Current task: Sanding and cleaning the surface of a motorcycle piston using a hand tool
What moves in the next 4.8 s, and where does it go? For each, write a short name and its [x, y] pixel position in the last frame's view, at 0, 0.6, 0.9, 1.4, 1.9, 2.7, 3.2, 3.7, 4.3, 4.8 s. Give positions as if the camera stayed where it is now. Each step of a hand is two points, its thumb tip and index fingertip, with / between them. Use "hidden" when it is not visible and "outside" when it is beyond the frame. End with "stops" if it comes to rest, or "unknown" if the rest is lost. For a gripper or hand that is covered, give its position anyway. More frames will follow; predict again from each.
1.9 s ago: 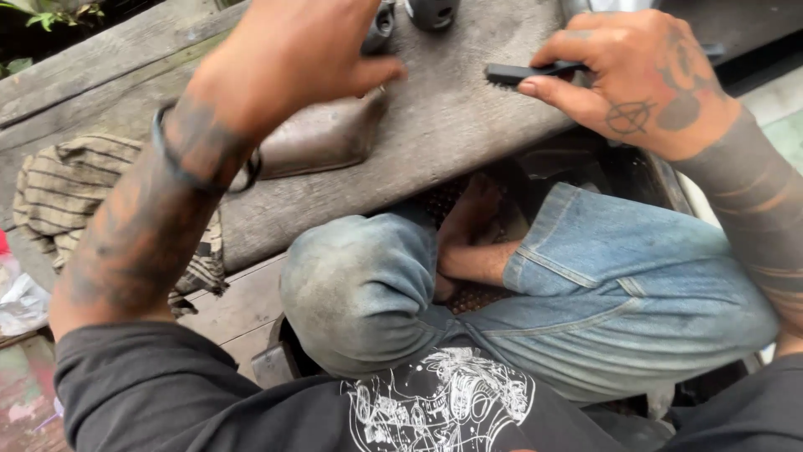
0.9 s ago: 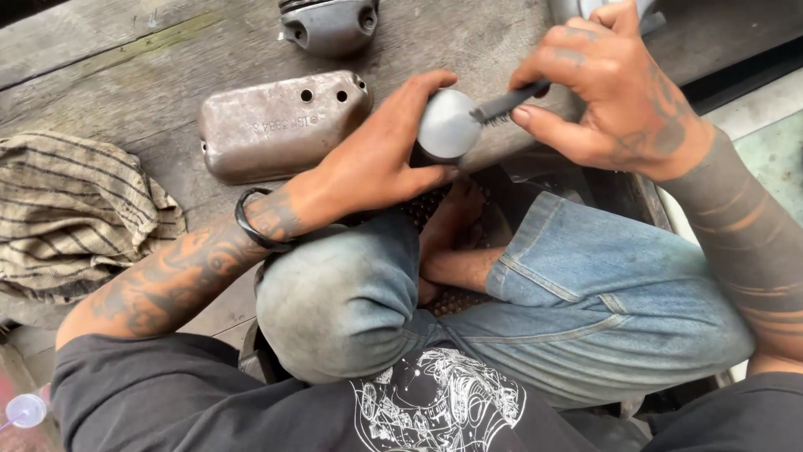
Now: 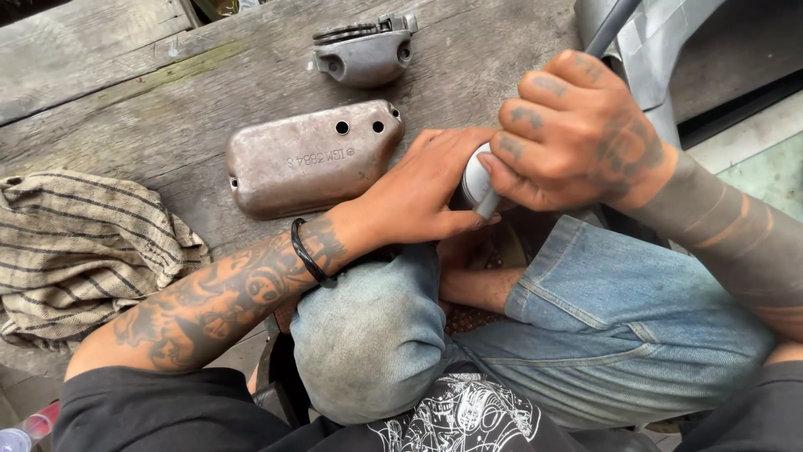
silver motorcycle piston: [481, 180] [497, 177] stops
small dark grey wire brush: [558, 103] [578, 79] [582, 75] [578, 95] [589, 117] [593, 102] [589, 110] stops
right hand: [475, 153]/[518, 146] [515, 102]/[555, 118] [521, 85]/[557, 110] [526, 111]/[561, 125] [520, 153]/[560, 144] [526, 133]/[569, 133] [516, 142]/[557, 143] [511, 158]/[546, 150] [513, 153]/[548, 148] [515, 149]/[553, 146]

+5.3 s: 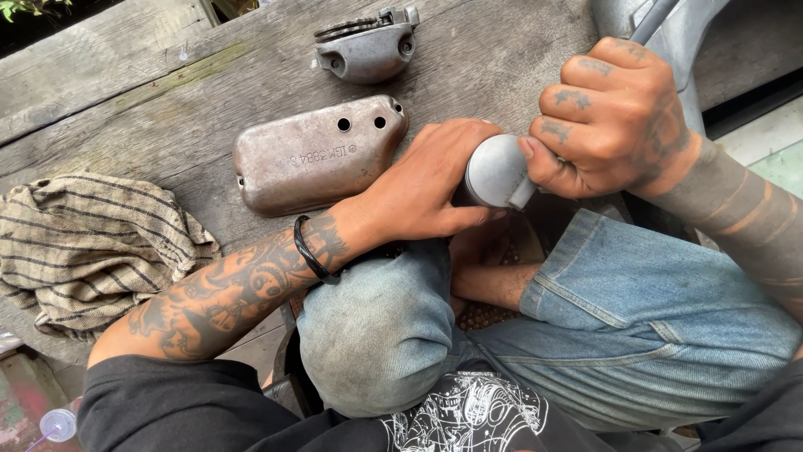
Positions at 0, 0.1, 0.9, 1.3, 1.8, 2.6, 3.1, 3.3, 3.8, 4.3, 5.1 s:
silver motorcycle piston: [498, 172] [498, 172] [498, 172] [496, 173] [492, 172] [481, 169] [477, 170] [488, 170] [477, 168] [485, 169] [491, 171]
small dark grey wire brush: [591, 102] [590, 104] [592, 108] [592, 110] [597, 113] [566, 119] [558, 118] [578, 91] [562, 119] [573, 104] [579, 92]
right hand: [518, 140]/[560, 136] [516, 144]/[557, 138] [515, 150]/[554, 143] [510, 157]/[552, 147] [501, 160]/[550, 149] [506, 128]/[546, 139] [499, 136]/[535, 136] [512, 108]/[553, 121] [496, 146]/[537, 147] [508, 123]/[549, 129] [517, 106]/[555, 116]

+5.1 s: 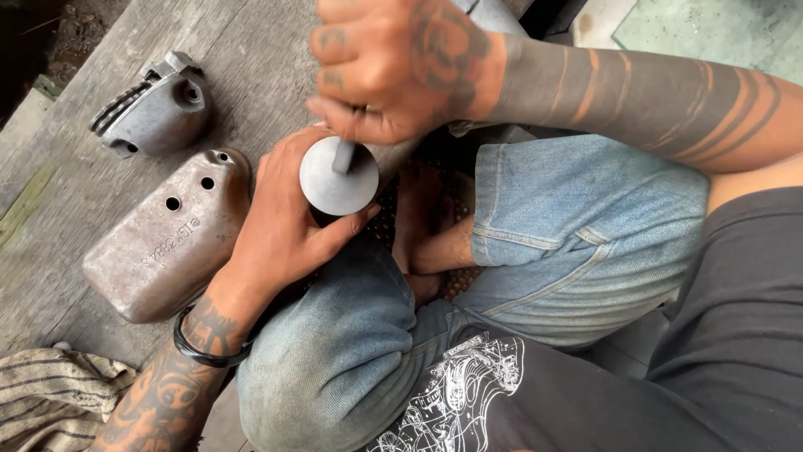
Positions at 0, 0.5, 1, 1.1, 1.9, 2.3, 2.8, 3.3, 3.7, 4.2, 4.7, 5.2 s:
silver motorcycle piston: [339, 178] [332, 180] [343, 175] [336, 177] [342, 178] [346, 174] [337, 180] [336, 183] [335, 182] [329, 191] [334, 178] [332, 187]
small dark grey wire brush: [365, 65] [358, 102] [364, 66] [365, 95] [362, 84] [362, 64] [364, 74] [351, 71] [357, 64] [347, 96] [361, 49] [351, 90]
left hand: [371, 211]/[338, 138] [363, 212]/[334, 136] [364, 214]/[333, 137] [364, 215]/[332, 139] [369, 217]/[333, 142] [369, 215]/[334, 139] [371, 211]/[343, 152] [372, 211]/[338, 144] [370, 212]/[338, 150] [369, 209]/[344, 169] [369, 212]/[335, 138] [369, 209]/[336, 156]
right hand: [309, 112]/[362, 99] [304, 149]/[362, 124] [308, 103]/[368, 91] [301, 149]/[362, 120] [308, 136]/[368, 112] [303, 121]/[358, 102] [296, 132]/[344, 108] [285, 126]/[332, 108] [287, 125]/[335, 106] [286, 148]/[325, 122] [284, 101]/[338, 83] [285, 141]/[330, 115]

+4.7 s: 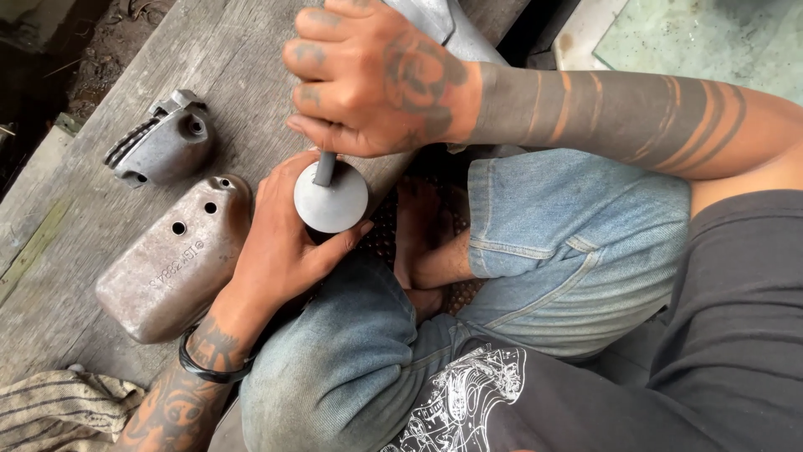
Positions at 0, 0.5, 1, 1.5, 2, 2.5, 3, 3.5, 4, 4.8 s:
small dark grey wire brush: [346, 79] [340, 116] [335, 69] [340, 101] [344, 86] [341, 93] [337, 73] [340, 119] [344, 74] [345, 78]
left hand: [364, 228]/[329, 160] [364, 224]/[330, 176] [362, 228]/[324, 155] [361, 225]/[327, 168] [360, 226]/[326, 160] stops
right hand: [278, 129]/[328, 110] [280, 166]/[322, 139] [281, 122]/[331, 101] [282, 154]/[330, 131] [281, 132]/[329, 114] [279, 149]/[330, 121] [280, 124]/[329, 104] [281, 168]/[325, 138] [281, 133]/[332, 108] [276, 135]/[317, 106]

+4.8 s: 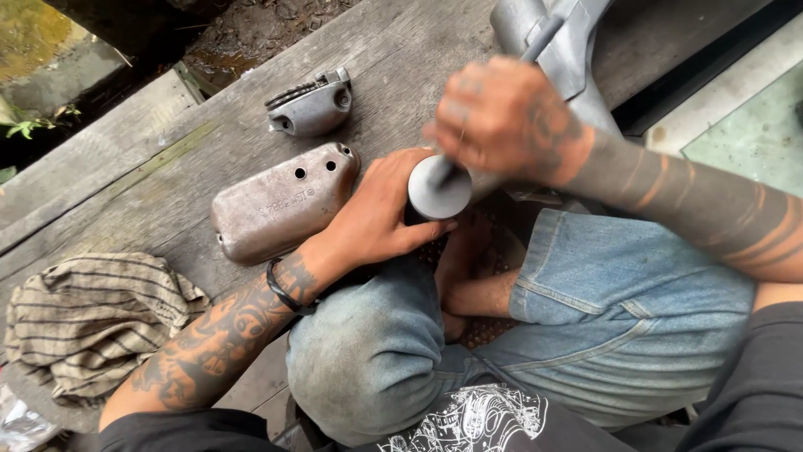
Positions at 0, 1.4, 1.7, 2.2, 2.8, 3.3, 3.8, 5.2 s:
small dark grey wire brush: [496, 100] [510, 89] [489, 125] [535, 85] [497, 134] [526, 96] [511, 133] [540, 98]
left hand: [452, 226]/[443, 160] [461, 240]/[450, 161] [459, 239]/[447, 159] [455, 238]/[448, 161] [461, 244]/[448, 160] [458, 241]/[450, 160] stops
right hand: [424, 125]/[460, 115] [436, 118]/[471, 111] [425, 153]/[460, 148] [447, 114]/[486, 114] [428, 159]/[460, 149] [451, 115]/[489, 114] [439, 154]/[475, 149] [451, 146]/[494, 120]

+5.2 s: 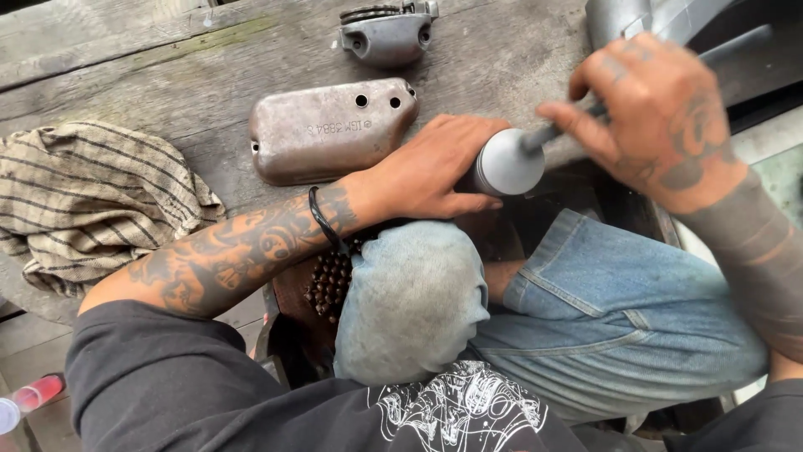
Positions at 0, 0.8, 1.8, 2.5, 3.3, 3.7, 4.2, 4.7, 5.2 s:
small dark grey wire brush: [642, 88] [582, 121] [594, 116] [605, 115] [613, 97] [634, 84] [590, 114] [625, 91] [590, 120]
right hand: [530, 115]/[583, 99] [509, 129]/[542, 125] [513, 120]/[553, 123] [516, 126]/[559, 127] [539, 92]/[571, 101] [545, 88]/[577, 99] [522, 115]/[547, 115] [538, 101]/[566, 99] [515, 133]/[541, 115]

